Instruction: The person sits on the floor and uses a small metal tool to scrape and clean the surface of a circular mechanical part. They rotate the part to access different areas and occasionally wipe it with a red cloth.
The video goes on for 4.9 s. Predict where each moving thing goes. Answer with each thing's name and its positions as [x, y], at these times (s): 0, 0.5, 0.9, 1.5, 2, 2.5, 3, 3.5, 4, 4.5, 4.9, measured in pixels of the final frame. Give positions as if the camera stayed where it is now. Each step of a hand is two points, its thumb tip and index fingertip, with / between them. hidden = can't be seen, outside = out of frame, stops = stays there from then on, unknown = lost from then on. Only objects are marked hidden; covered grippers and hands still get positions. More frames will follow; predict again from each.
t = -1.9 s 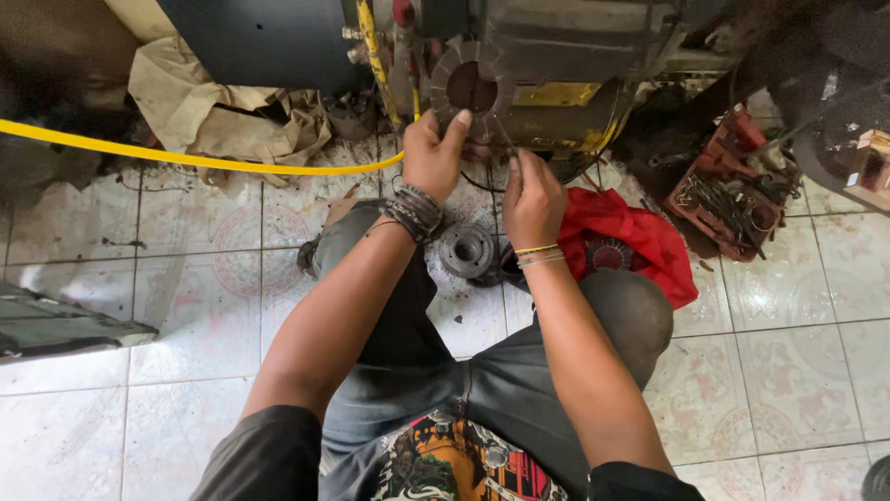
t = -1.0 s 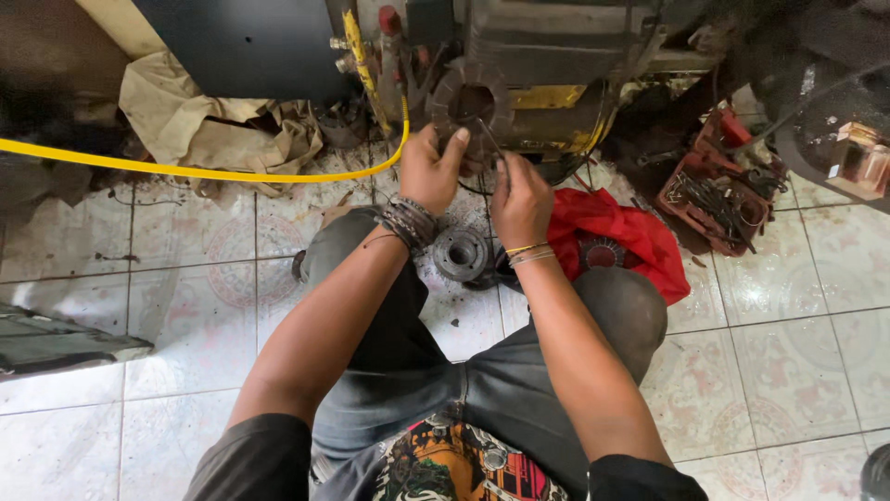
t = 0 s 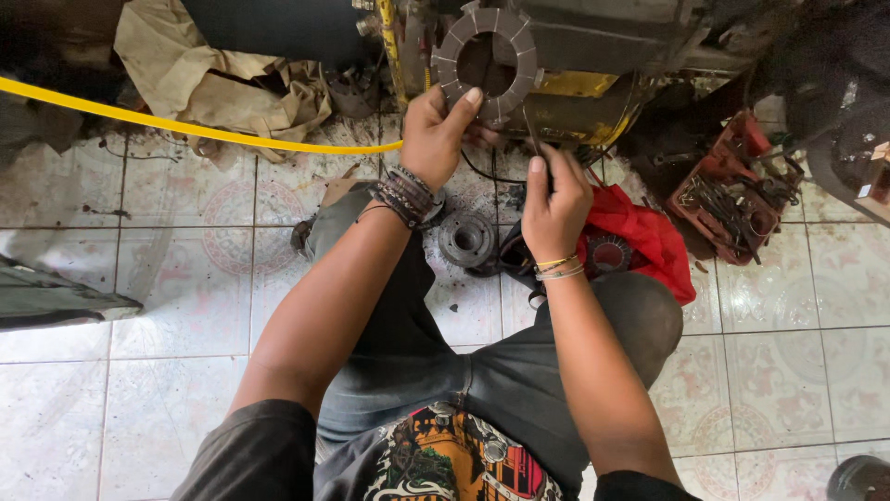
grooved clutch friction ring: [487, 61] [513, 79] [527, 91] [506, 80] [494, 74] [549, 129] [569, 232] [564, 238] [558, 237] stops
thin metal hacksaw blade: [531, 129] [539, 117] [532, 112] [545, 113] [593, 106] [636, 144] [580, 242] [570, 247] [565, 247] stops
left hand: [478, 93]/[485, 105] [500, 106]/[499, 118] [513, 117]/[509, 129] [498, 105]/[495, 120] [486, 100]/[488, 112] [537, 159]/[540, 168] [559, 253]/[555, 266] [556, 256]/[557, 271] [553, 253]/[552, 270] stops
right hand: [540, 159]/[529, 146] [547, 144]/[531, 150] [542, 139]/[532, 156] [542, 145]/[526, 156] [577, 168]/[584, 137] [634, 230]/[661, 165] [595, 305]/[589, 263] [591, 315]/[578, 274] [586, 313]/[574, 272] stops

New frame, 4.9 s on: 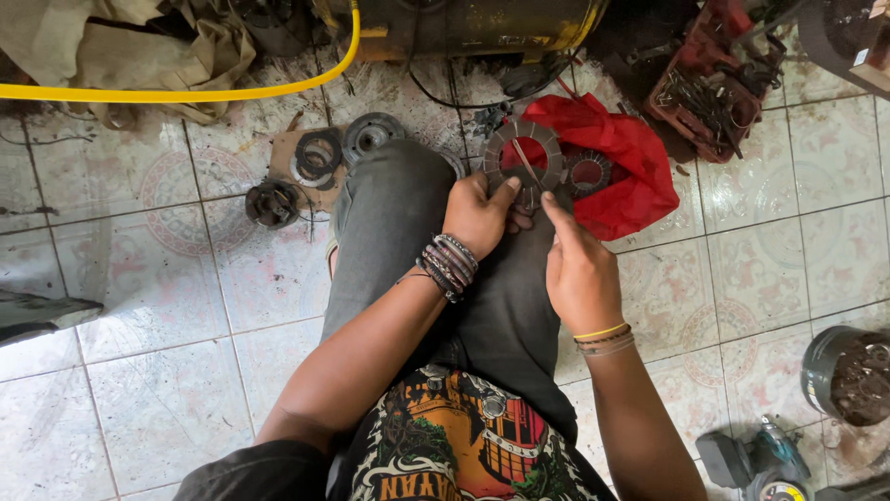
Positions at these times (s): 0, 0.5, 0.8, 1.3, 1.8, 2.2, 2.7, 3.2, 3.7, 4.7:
thin metal hacksaw blade: [530, 170] [534, 178] [536, 183] [530, 173] [527, 174] [526, 171] [535, 188] [541, 200] [532, 181] [535, 186]
right hand: [562, 237]/[544, 197] [566, 246]/[549, 205] [570, 255]/[551, 213] [562, 242]/[544, 201] [560, 241]/[538, 199] [561, 239]/[541, 195] [569, 256]/[548, 213] [570, 268]/[550, 226] [563, 248]/[546, 210] [568, 252]/[546, 212]

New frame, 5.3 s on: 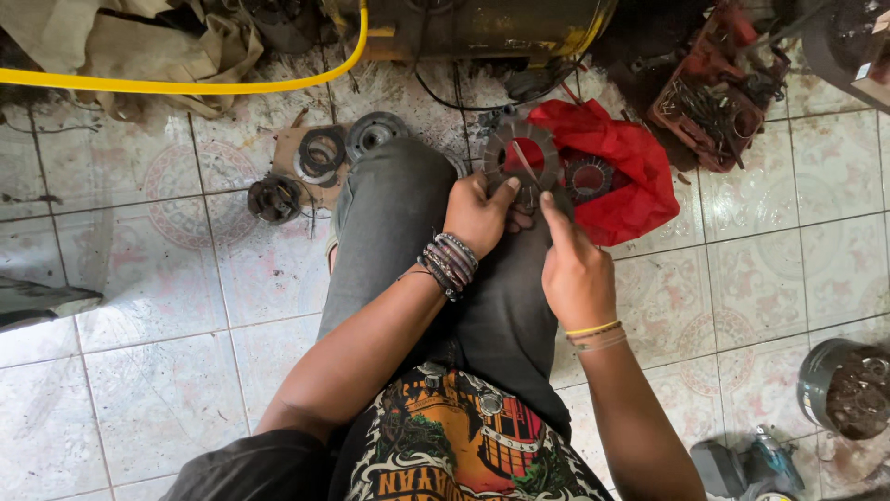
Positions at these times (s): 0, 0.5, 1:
thin metal hacksaw blade: [530, 170] [533, 172] [551, 210]
right hand: [563, 239]/[546, 195] [565, 243]/[546, 198] [580, 276]/[559, 232]

